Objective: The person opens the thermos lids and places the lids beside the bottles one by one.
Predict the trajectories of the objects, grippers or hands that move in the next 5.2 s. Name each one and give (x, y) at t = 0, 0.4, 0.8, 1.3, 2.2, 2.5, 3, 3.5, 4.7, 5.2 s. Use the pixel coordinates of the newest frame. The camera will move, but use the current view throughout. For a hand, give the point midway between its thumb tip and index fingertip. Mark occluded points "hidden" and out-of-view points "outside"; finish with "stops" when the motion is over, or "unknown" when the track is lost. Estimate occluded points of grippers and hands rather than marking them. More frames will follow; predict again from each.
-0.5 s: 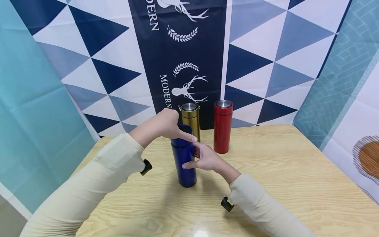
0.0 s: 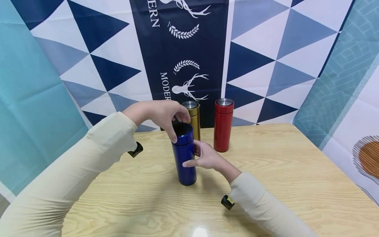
blue thermos lid: (183, 133) (182, 133) (182, 133) (181, 133) (181, 133) (181, 133) (181, 133) (181, 133) (180, 130) (170, 118)
left hand: (190, 131) (190, 132) (190, 132) (189, 131) (189, 129) (188, 129) (187, 134) (187, 135) (186, 132) (176, 120)

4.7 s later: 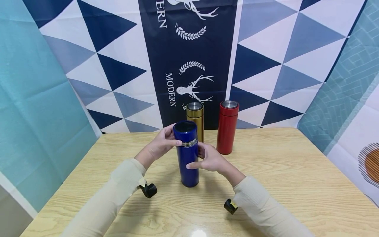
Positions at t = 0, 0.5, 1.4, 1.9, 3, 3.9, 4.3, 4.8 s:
blue thermos bottle: (188, 164) (188, 161) (188, 161) (184, 157) (227, 158) (262, 151) stops
blue thermos lid: (185, 131) (176, 119) (154, 123) (145, 127) (134, 160) (132, 166) stops
left hand: (191, 134) (182, 121) (159, 122) (149, 125) (143, 159) (141, 166) stops
right hand: (193, 154) (193, 154) (194, 144) (189, 141) (233, 138) (273, 133) (280, 133) (280, 133)

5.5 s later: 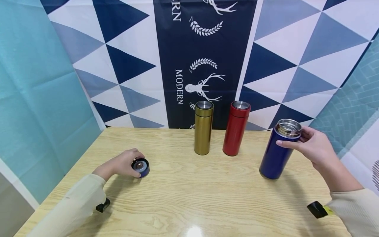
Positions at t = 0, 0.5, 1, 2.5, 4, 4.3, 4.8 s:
blue thermos lid: (141, 167) (140, 168) (141, 169) (143, 176) stops
left hand: (148, 167) (149, 167) (149, 167) (155, 162) (198, 111) (203, 105) (210, 103)
right hand: (290, 134) (290, 134) (290, 136) (296, 121) (232, 127) (220, 125) (214, 124)

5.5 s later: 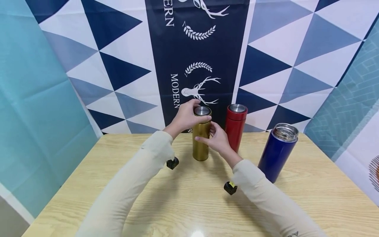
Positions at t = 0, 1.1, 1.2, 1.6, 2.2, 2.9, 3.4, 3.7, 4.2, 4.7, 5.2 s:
gold thermos bottle: (201, 140) (200, 167) (199, 171) (196, 180) (198, 189) (198, 186) (198, 185) (198, 185) (198, 184) (197, 180) (197, 174)
gold thermos lid with silver top: (203, 114) (200, 131) (201, 132) (199, 141) (198, 152) (199, 153) (199, 153) (199, 153) (198, 151) (198, 148) (197, 143)
left hand: (211, 109) (210, 131) (208, 131) (208, 140) (210, 152) (211, 154) (211, 154) (211, 154) (211, 151) (210, 148) (210, 142)
right hand: (208, 129) (204, 149) (204, 151) (202, 160) (203, 170) (202, 172) (202, 172) (202, 171) (202, 169) (202, 166) (200, 160)

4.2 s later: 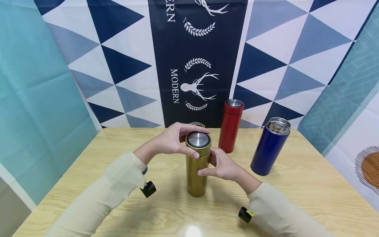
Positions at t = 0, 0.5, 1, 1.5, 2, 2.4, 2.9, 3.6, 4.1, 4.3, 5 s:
gold thermos bottle: (197, 174) (197, 170) (196, 165) stops
gold thermos lid with silver top: (198, 143) (198, 140) (197, 135) stops
left hand: (210, 143) (209, 140) (209, 135) (209, 135) (210, 135) (210, 135) (210, 134) (209, 132) (207, 135) stops
right hand: (201, 160) (201, 158) (199, 152) stops

